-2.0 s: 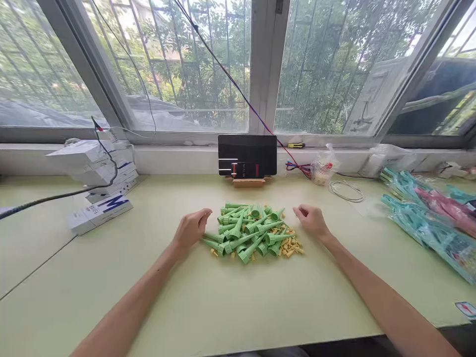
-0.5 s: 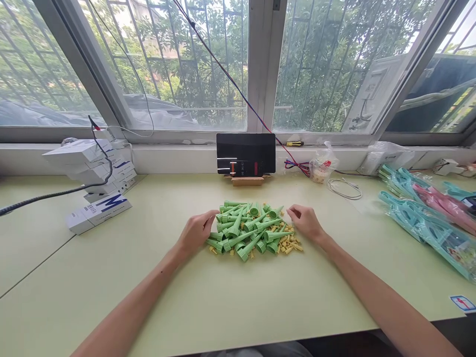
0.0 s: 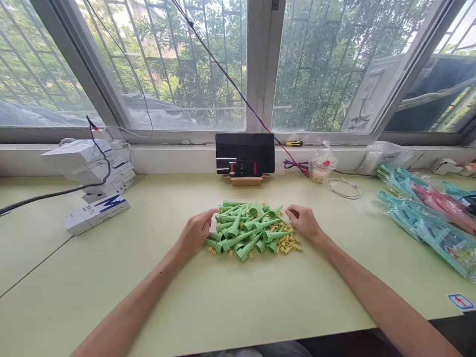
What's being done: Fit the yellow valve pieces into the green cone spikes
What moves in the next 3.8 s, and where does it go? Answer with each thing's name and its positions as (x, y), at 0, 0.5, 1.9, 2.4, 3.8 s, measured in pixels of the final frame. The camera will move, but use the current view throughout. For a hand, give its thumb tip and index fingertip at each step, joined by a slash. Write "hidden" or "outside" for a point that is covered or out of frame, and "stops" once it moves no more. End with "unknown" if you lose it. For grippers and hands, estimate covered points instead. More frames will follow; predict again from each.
left hand: (206, 219)/(220, 214) (212, 217)/(221, 214) (227, 225)/(233, 223) (253, 251)/(251, 232) (240, 237)/(239, 224)
right hand: (286, 210)/(287, 218) (284, 210)/(281, 207) (276, 220)/(261, 215) (259, 245)/(245, 236) (262, 236)/(253, 230)

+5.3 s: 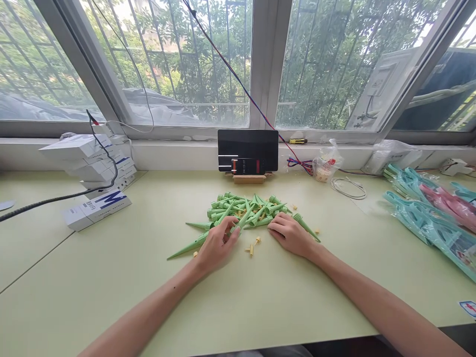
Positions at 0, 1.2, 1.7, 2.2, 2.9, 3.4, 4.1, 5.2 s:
left hand: (238, 229)/(239, 224) (245, 240)/(247, 237) (245, 241)/(247, 236) (246, 241)/(248, 236) (245, 240)/(248, 233) (239, 228)/(240, 219) (246, 236)/(246, 230) (247, 243)/(250, 242)
right hand: (271, 229)/(268, 233) (301, 205)/(304, 207) (295, 199)/(290, 210) (303, 195)/(295, 200) (304, 198)/(298, 196) (262, 247)/(255, 247) (255, 254)/(254, 254) (256, 233)/(266, 242)

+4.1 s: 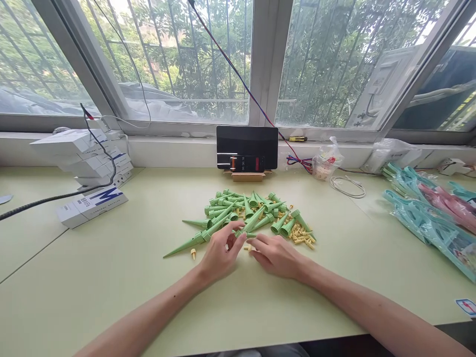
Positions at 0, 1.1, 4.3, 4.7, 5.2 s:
green cone spike: (251, 222) (253, 229) (257, 232) stops
left hand: (245, 234)/(245, 228) (246, 241)/(248, 240) (225, 252)/(232, 251) (248, 247)/(238, 263) (245, 240)/(247, 242)
right hand: (253, 252)/(252, 252) (255, 231)/(265, 240) (253, 256)/(266, 266) (268, 231)/(269, 241) (257, 232)/(258, 230)

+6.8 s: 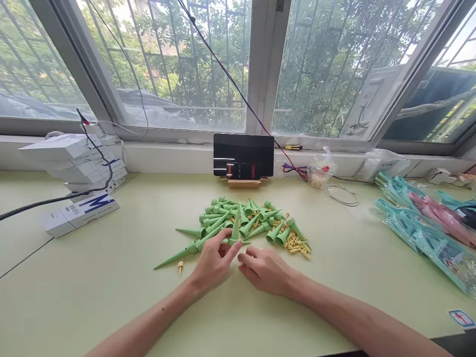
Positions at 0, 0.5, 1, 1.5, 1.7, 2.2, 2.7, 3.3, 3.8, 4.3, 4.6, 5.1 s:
yellow valve piece: hidden (245, 257) (246, 248) (246, 246) (245, 244) (245, 244) (247, 243) stops
right hand: (243, 265)/(244, 267) (244, 260)/(245, 260) (246, 257)/(246, 261) (247, 256)/(246, 257) (250, 254)/(247, 256) (257, 256)/(242, 254) (256, 250)/(246, 243) stops

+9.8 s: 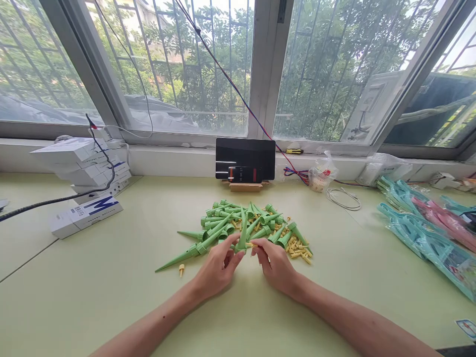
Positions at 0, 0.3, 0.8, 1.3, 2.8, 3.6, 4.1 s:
green cone spike: (242, 239) (242, 240) (242, 241) (242, 241) (241, 243) (243, 246) (245, 250)
left hand: (243, 252)/(243, 241) (243, 253)/(244, 240) (242, 252)/(244, 240) (242, 254)/(243, 240) (244, 252)/(245, 248) (244, 253)/(247, 251) (241, 253)/(252, 245)
right hand: (258, 248)/(250, 246) (257, 249)/(250, 249) (257, 249)/(251, 251) (257, 249)/(252, 250) (257, 247)/(253, 243) (254, 249)/(251, 252) (255, 250)/(257, 262)

